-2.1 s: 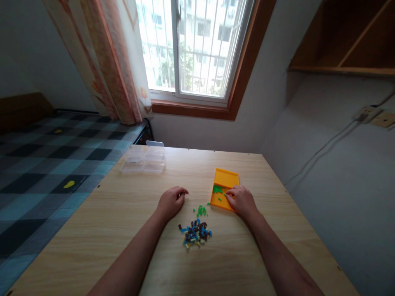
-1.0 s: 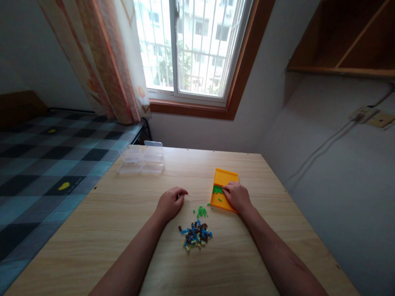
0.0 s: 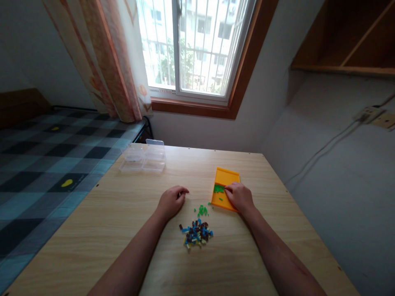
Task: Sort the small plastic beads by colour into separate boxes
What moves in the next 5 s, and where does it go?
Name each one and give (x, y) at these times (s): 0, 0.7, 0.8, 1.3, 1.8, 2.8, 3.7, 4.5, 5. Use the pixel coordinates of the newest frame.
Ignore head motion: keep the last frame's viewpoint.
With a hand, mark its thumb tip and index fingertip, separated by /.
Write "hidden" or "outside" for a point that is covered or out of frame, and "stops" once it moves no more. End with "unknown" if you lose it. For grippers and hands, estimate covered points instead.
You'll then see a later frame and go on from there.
left hand: (183, 194)/(188, 194) (183, 194)/(189, 194) (183, 194)/(189, 194) (183, 194)/(188, 194) (183, 194)/(188, 194) (183, 194)/(188, 194) (187, 200)/(191, 201) (194, 208)/(195, 209) (193, 207)/(196, 205)
right hand: (227, 189)/(226, 191) (227, 190)/(226, 191) (226, 190)/(225, 192) (227, 190)/(226, 191) (224, 191)/(225, 193) (229, 190)/(227, 191) (227, 199)/(224, 200) (222, 210)/(219, 209) (210, 204)/(210, 207)

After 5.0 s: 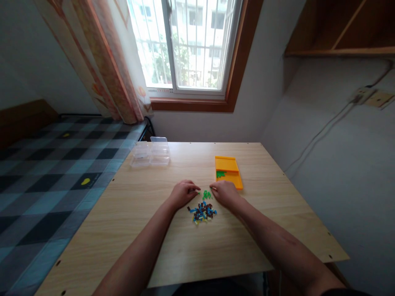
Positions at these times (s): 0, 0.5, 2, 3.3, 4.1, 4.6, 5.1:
small green bead: (210, 188) (215, 185) (227, 177) (225, 177) hidden hidden hidden
left hand: (197, 192)/(201, 191) (197, 192)/(199, 193) (220, 177)/(222, 177) (200, 174)/(205, 173) (216, 179)/(220, 178) (219, 185)/(221, 184) (200, 185)/(204, 183)
right hand: (212, 189)/(213, 192) (216, 187)/(215, 186) (229, 178)/(226, 178) (226, 177)/(225, 178) (224, 176)/(223, 177) (225, 179)/(224, 181) (223, 182)/(222, 184)

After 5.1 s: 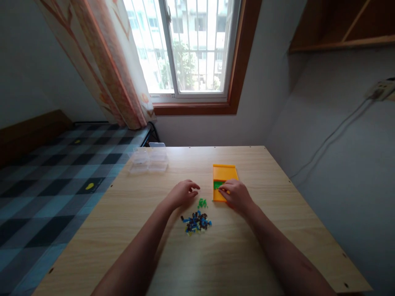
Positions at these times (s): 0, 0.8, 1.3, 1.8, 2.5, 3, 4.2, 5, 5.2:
left hand: (196, 193)/(200, 191) (199, 197)/(202, 199) (196, 197)/(197, 201) (209, 188)/(210, 191) (208, 179)/(210, 179) (196, 203)/(199, 201) (195, 206)/(197, 209) (197, 197)/(200, 199) (212, 192)/(214, 194)
right hand: (220, 190)/(219, 192) (207, 198)/(210, 203) (204, 199)/(208, 204) (231, 185)/(230, 187) (232, 186)/(230, 187) (225, 186)/(224, 188) (214, 206)/(212, 209) (227, 191)/(225, 191) (234, 187)/(232, 187)

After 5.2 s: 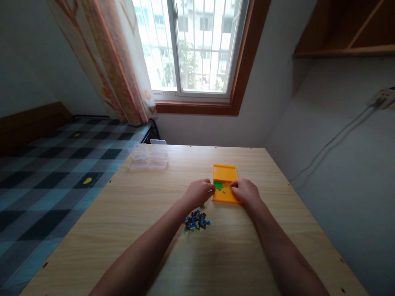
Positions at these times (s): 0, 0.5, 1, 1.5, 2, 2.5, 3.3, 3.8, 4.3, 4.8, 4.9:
left hand: (211, 193)/(213, 194) (222, 187)/(224, 187) (195, 190)/(198, 190) (192, 202)/(197, 198) (195, 202)/(201, 202) (194, 201)/(198, 201) (190, 196)/(193, 196) (193, 196)/(194, 200) (188, 199)/(192, 199) (190, 197)/(192, 199) (192, 197)/(193, 199)
right hand: (234, 188)/(231, 188) (229, 185)/(227, 185) (229, 187)/(228, 186) (226, 188)/(226, 187) (217, 191)/(215, 191) (205, 199)/(206, 203) (202, 200)/(203, 204) (232, 188)/(231, 190) (235, 184)/(234, 185) (243, 181)/(242, 182) (243, 181)/(242, 182)

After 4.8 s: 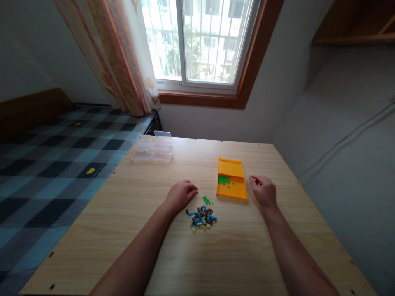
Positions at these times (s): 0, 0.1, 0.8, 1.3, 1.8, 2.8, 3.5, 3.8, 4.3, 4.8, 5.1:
left hand: (196, 191)/(197, 193) (198, 191)/(198, 193) (223, 185)/(224, 188) (219, 179)/(220, 180) (193, 188)/(196, 187) (196, 193)/(198, 195) (206, 186)/(207, 189) (220, 184)/(221, 188) (211, 176)/(212, 175) (201, 198)/(204, 198) (200, 199)/(203, 202)
right hand: (251, 177)/(249, 178) (251, 177)/(249, 178) (241, 182)/(238, 183) (229, 190)/(227, 192) (226, 189)/(224, 190) (206, 195)/(206, 198) (237, 185)/(234, 186) (236, 184)/(231, 184) (234, 186)/(229, 185) (214, 195)/(212, 197) (209, 199)/(206, 202)

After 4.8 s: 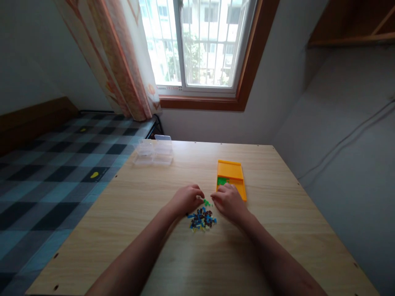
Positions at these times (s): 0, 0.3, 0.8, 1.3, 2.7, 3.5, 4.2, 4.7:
left hand: (201, 200)/(204, 200) (200, 201)/(203, 204) (201, 203)/(205, 205) (201, 201)/(204, 203) (219, 184)/(221, 186) (219, 188)/(223, 190) (199, 201)/(204, 202) (199, 202)/(203, 206)
right hand: (213, 197)/(212, 199) (208, 201)/(206, 204) (207, 197)/(207, 200) (208, 196)/(209, 199) (234, 186)/(231, 186) (235, 185)/(232, 188) (219, 197)/(217, 198) (213, 205)/(212, 205)

